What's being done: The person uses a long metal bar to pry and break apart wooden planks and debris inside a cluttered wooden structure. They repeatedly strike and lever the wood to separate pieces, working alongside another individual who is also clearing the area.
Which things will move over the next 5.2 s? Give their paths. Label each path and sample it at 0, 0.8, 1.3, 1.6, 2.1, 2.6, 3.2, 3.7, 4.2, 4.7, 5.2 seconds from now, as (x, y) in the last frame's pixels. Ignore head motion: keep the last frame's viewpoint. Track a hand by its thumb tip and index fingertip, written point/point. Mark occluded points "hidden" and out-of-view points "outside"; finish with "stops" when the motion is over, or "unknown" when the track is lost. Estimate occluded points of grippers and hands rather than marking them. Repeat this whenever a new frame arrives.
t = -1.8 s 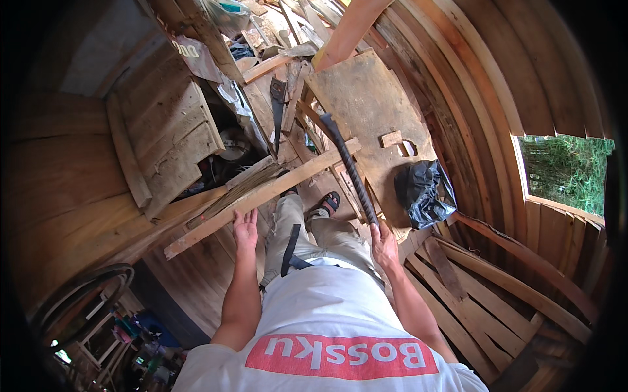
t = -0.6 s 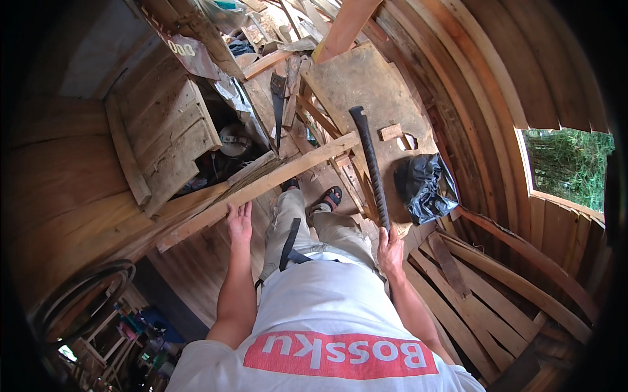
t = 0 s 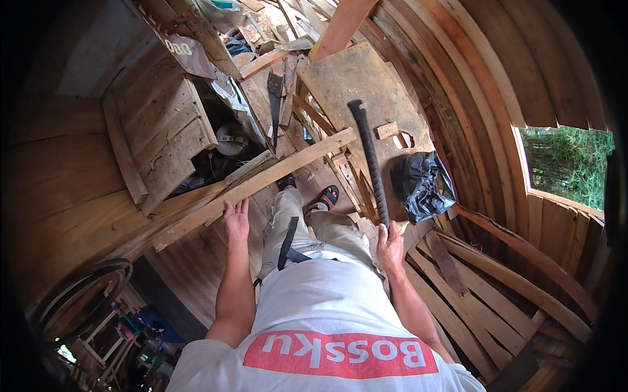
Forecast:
ribbed metal crowbar: (379, 192) (364, 194) (346, 199) (364, 189) (361, 195) (384, 191) (379, 198) (377, 201) (366, 198) (364, 196) (355, 202)
right hand: (382, 225)/(386, 230) (373, 220)/(378, 229) (361, 225)/(368, 231) (375, 218)/(380, 225) (372, 221)/(377, 229) (387, 213)/(386, 223) (381, 221)/(382, 231) (380, 221)/(383, 231) (374, 219)/(378, 228) (371, 219)/(375, 226) (363, 223)/(369, 231)

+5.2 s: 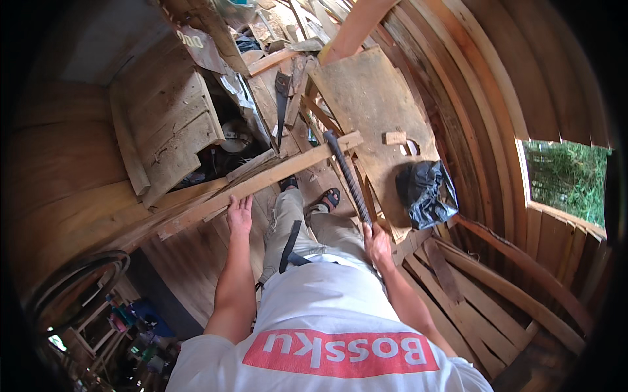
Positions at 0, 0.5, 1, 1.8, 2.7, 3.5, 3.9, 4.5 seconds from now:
ribbed metal crowbar: (359, 203) (372, 201) (380, 208) (378, 210) (370, 207) stops
left hand: (230, 191)/(235, 186) (233, 204)/(237, 198) (233, 204)/(238, 198) (230, 201)/(236, 195) (229, 198)/(234, 192) stops
right hand: (366, 224)/(372, 232) (377, 228)/(378, 235) (381, 238)/(380, 247) (381, 235)/(382, 244) (376, 234)/(377, 241) (376, 230)/(378, 240) (375, 236)/(378, 245) (373, 234)/(377, 243)

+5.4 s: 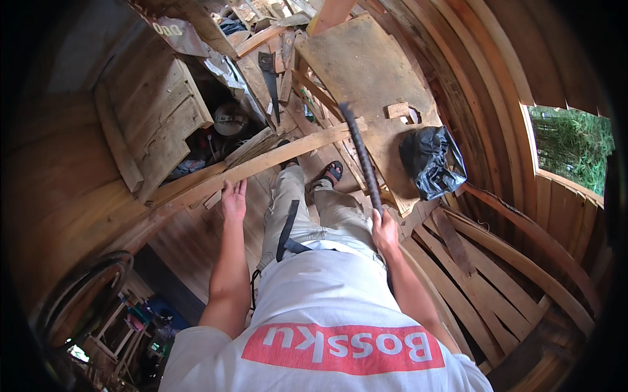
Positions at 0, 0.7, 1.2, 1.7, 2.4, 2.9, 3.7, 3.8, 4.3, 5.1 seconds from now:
ribbed metal crowbar: (372, 186) (371, 191) (371, 190) (373, 186) (375, 181) (399, 209) (383, 208) (390, 208) (419, 226) (510, 321)
long narrow wooden plank: (249, 169) (250, 174) (249, 174) (247, 174) (243, 170) (234, 181) (177, 184) (179, 175) (218, 120) (321, 92)
left hand: (224, 180)/(231, 174) (224, 186)/(230, 180) (224, 184)/(230, 178) (225, 184)/(230, 178) (225, 180)/(229, 174) (231, 192)/(229, 179) (237, 185)/(236, 155) (233, 177)/(232, 151) (210, 123)/(239, 102) (294, 73)/(312, 74)
right hand: (378, 211)/(380, 219) (377, 214)/(382, 221) (377, 212)/(382, 220) (379, 206)/(382, 214) (380, 209)/(382, 219) (382, 230)/(384, 242) (365, 248)/(368, 246) (365, 249)/(368, 247) (388, 256)/(388, 268) (552, 358)/(535, 349)

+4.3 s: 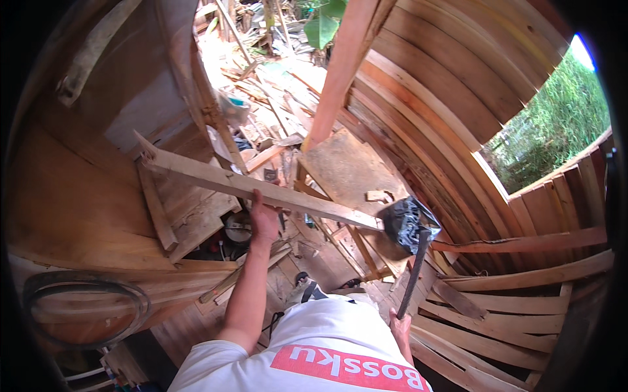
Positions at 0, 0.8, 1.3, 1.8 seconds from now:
ribbed metal crowbar: (413, 277) (493, 262) (414, 151) (364, 108)
long narrow wooden plank: (257, 190) (319, 186) (333, 188) (341, 194)
left hand: (254, 190)/(270, 182) (300, 172)/(311, 175) (324, 179)/(327, 185) (335, 186)/(334, 199)
right hand: (392, 310)/(395, 322) (556, 251)/(534, 264) (468, 126)/(457, 137) (392, 83)/(392, 106)

